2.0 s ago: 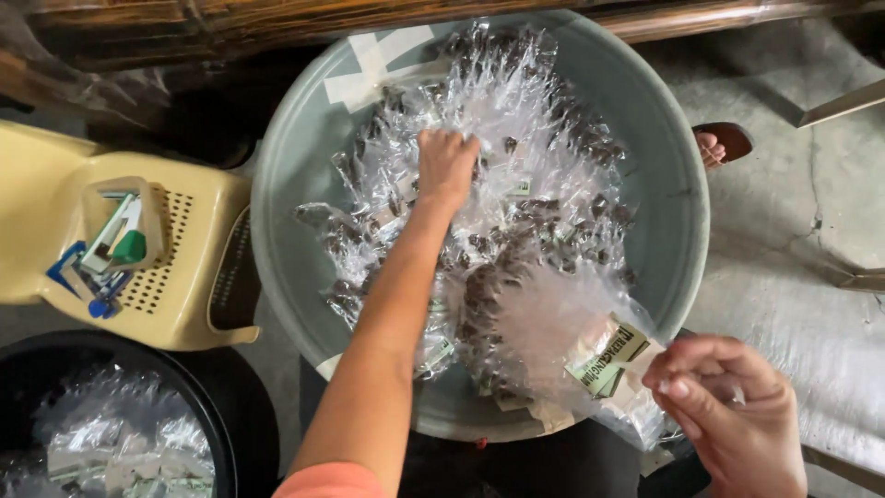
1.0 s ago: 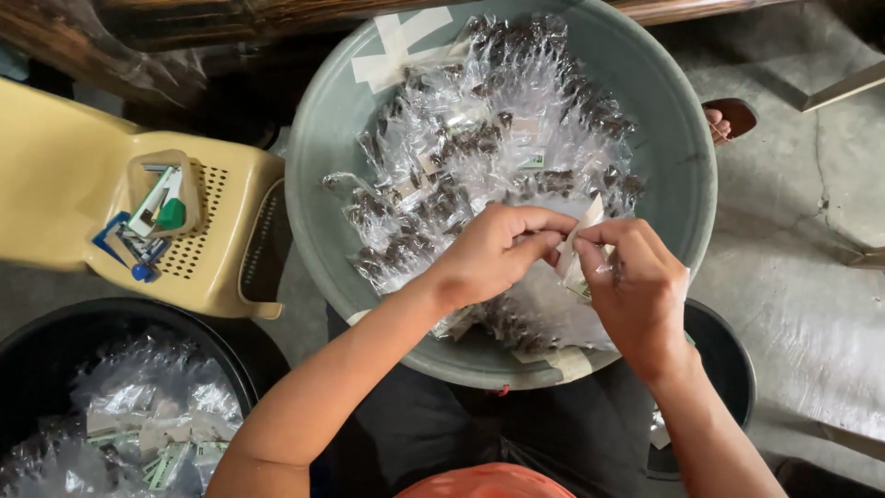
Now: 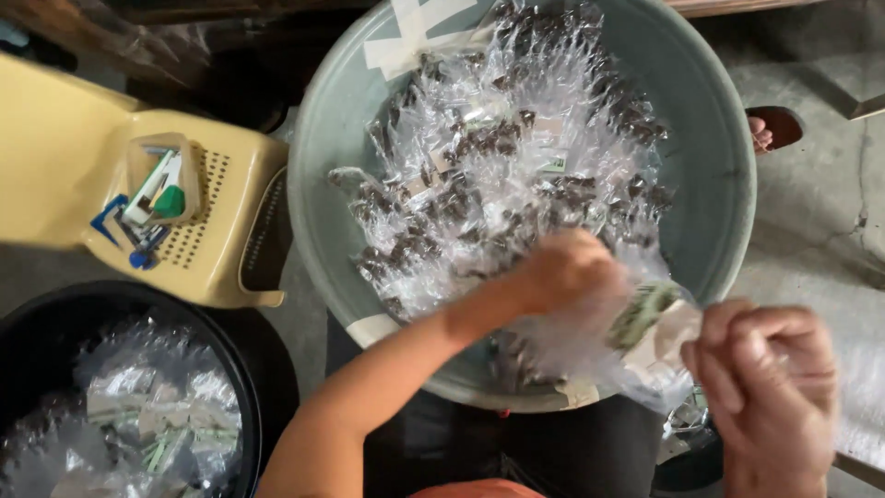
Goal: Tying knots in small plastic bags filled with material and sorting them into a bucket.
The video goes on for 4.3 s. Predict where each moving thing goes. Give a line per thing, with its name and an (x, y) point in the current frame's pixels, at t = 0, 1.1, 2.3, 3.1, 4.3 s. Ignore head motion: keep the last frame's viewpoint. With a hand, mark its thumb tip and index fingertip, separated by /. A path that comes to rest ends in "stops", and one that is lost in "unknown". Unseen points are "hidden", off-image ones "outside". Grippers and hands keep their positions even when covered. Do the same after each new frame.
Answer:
bundle of labeled clear plastic packets: (602, 332) (602, 301) (541, 373) (495, 358) (528, 317)
left hand: (610, 273)/(582, 290) (526, 57)/(513, 79) (533, 261)/(541, 260) (503, 300)/(519, 298) (511, 270)/(535, 258)
right hand: (744, 343)/(744, 337) (702, 296)/(694, 314) (533, 264)/(541, 242) (470, 253)/(476, 248) (537, 216)/(595, 210)

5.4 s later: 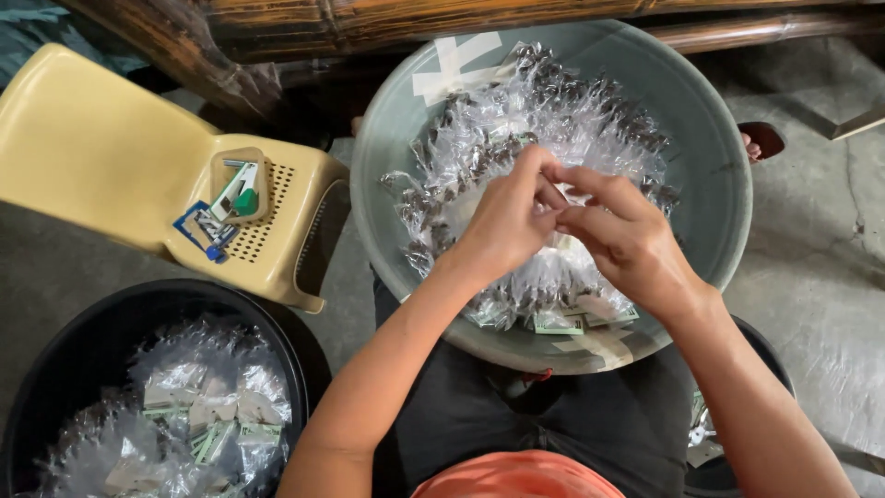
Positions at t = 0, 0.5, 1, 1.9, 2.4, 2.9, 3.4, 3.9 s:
bundle of labeled clear plastic packets: (542, 270) (550, 270) (539, 282) (338, 310) (259, 353) (233, 368) (195, 368) (195, 368)
left hand: (563, 219)/(562, 179) (564, 201)/(571, 197) (558, 228)/(559, 222) (273, 218)/(295, 206) (63, 325)/outside (290, 372)/(281, 370) (245, 313)/(216, 299) (432, 251)/(428, 223)
right hand: (556, 218)/(554, 219) (577, 194)/(579, 197) (572, 236)/(566, 230) unknown

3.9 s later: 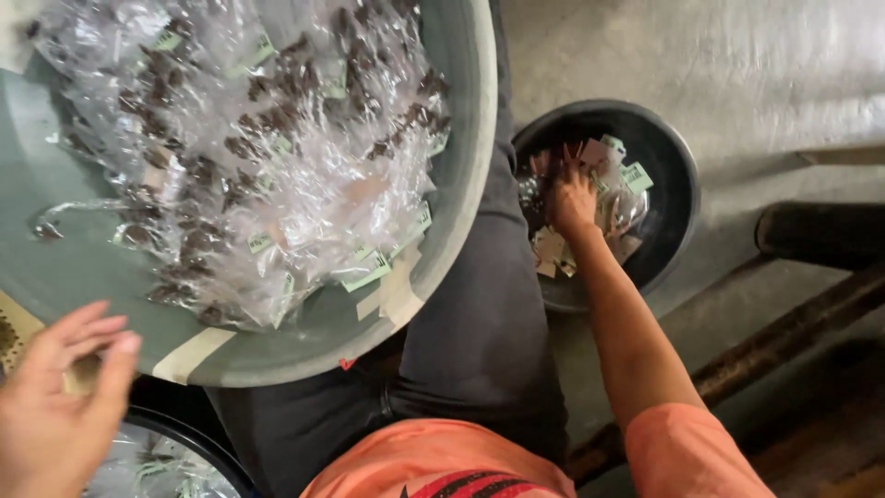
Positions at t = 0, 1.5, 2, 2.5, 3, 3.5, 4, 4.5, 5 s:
bundle of labeled clear plastic packets: hidden hidden hidden (275, 137) (234, 131) (53, 207) (221, 282) (192, 274) (224, 333)
thin clear plastic tie strip: hidden (162, 281) (304, 245) (405, 182) (371, 196) (316, 220) (204, 245) (144, 231) (260, 346)
left hand: (127, 339)/(99, 302) (179, 308)/(176, 314) (289, 279)/(313, 293) (312, 192)/(311, 198) (283, 175)/(279, 194) (61, 237)/(54, 198) (189, 261)/(187, 222) (32, 259)/(40, 238) (179, 337)/(214, 312)
right hand: (555, 195)/(557, 171) (132, 248)/(179, 257) (323, 228)/(319, 234) (410, 187)/(415, 189) (378, 201)/(385, 200) (315, 218)/(321, 212) (209, 238)/(202, 240) (256, 219)/(279, 229) (267, 258)/(287, 220)

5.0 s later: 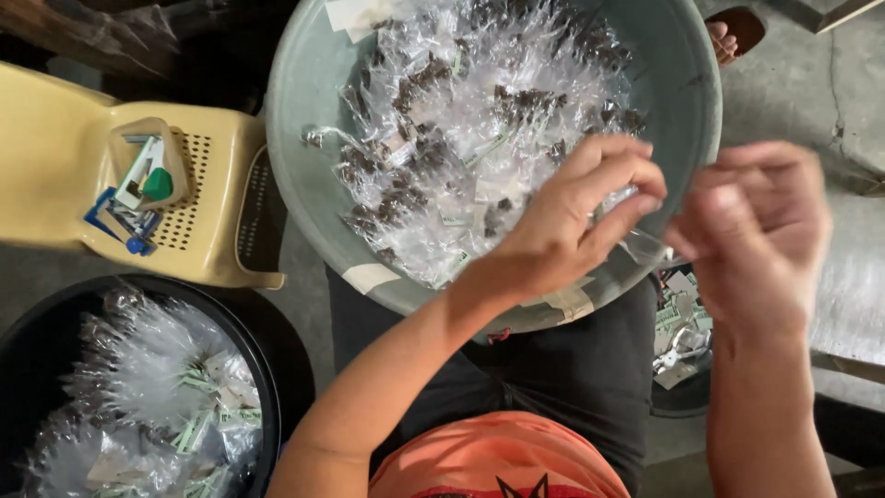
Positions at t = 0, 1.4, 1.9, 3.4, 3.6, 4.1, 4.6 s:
bundle of labeled clear plastic packets: (615, 228) (554, 260) (580, 227) (612, 229) (576, 227) (578, 226) (539, 213)
thin clear plastic tie strip: (650, 242) (559, 201) (569, 201) (641, 184) (626, 179) (587, 166) (677, 230)
clear packet with paper label: hidden hidden hidden (525, 123) (567, 155) hidden hidden
left hand: (648, 207)/(658, 206) (549, 220)/(562, 198) (569, 209)/(575, 208) (507, 149)/(511, 132) (542, 174)/(565, 147) (588, 178)/(594, 173) (671, 176)/(674, 176)
right hand: (718, 188)/(731, 175) (573, 208)/(581, 206) (576, 218)/(581, 211) (641, 194)/(645, 185) (592, 167)/(591, 169) (586, 178)/(596, 153) (684, 185)/(692, 168)

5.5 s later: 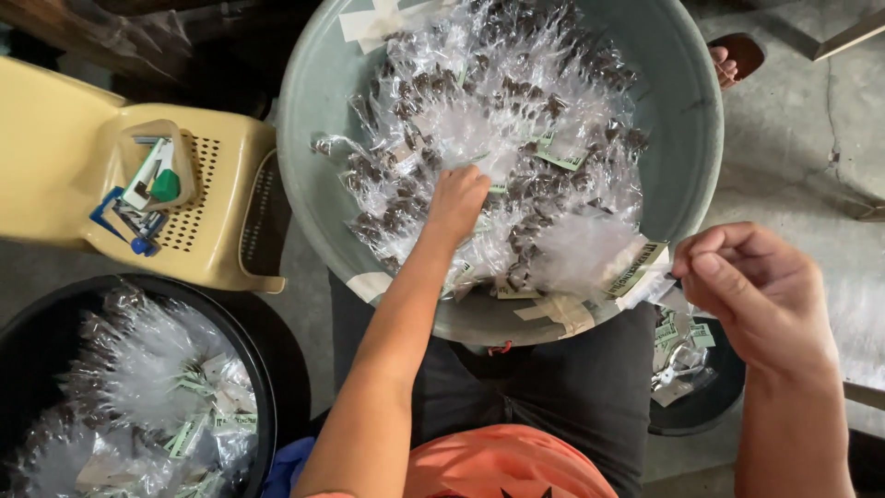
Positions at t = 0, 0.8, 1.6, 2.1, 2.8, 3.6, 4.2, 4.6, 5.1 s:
bundle of labeled clear plastic packets: (588, 256) (549, 256) (562, 254) (574, 258) (580, 254) (562, 241) (556, 254) (549, 222) (581, 248)
thin clear plastic tie strip: (673, 279) hidden (572, 211) (581, 219) hidden hidden hidden hidden (668, 264)
clear packet with paper label: (467, 149) (547, 178) (566, 230) hidden hidden hidden hidden hidden hidden
clear packet with paper label: hidden hidden hidden hidden (470, 155) (514, 147) (573, 200) hidden hidden
left hand: (465, 194)/(475, 204) (530, 185)/(526, 178) (559, 211)/(572, 202) (567, 225)/(568, 218) (595, 233)/(589, 251) (499, 174)/(502, 155) (557, 210)/(579, 195) (578, 229)/(580, 243) (572, 203)/(557, 222)
right hand: (703, 258)/(698, 254) (575, 195)/(579, 193) (576, 215)/(591, 202) (587, 230)/(598, 217) (673, 246)/(681, 239) (607, 217)/(610, 213) (577, 206)/(581, 205) (602, 257)/(610, 240) (700, 270)/(706, 262)

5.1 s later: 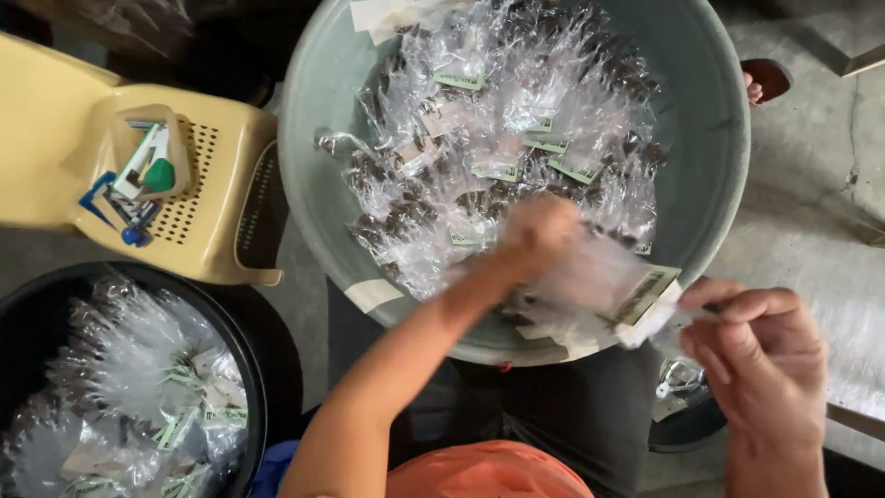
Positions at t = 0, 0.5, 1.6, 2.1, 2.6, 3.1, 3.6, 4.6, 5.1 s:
bundle of labeled clear plastic packets: (595, 284) (584, 273) (568, 286) (557, 253) (603, 269) (586, 265) (560, 284) (578, 268) (585, 271)
thin clear plastic tie strip: (689, 315) hidden hidden (654, 259) hidden hidden hidden hidden hidden
clear packet with paper label: hidden (587, 153) (587, 153) (587, 153) (578, 153) (568, 118) (598, 208) hidden hidden
left hand: (587, 232)/(570, 250) (498, 158)/(485, 147) (582, 253)/(584, 247) (652, 267)/(651, 261) (553, 189)/(567, 163) (547, 124)/(549, 118) (574, 228)/(599, 210) (601, 230)/(605, 231) (550, 197)/(546, 221)
right hand: (723, 326)/(730, 319) (685, 313)/(680, 303) (580, 252)/(587, 236) (654, 272)/(655, 268) (704, 319)/(702, 310) (655, 274)/(662, 267) (603, 216)/(599, 220) (631, 252)/(624, 238) (683, 317)/(679, 314)

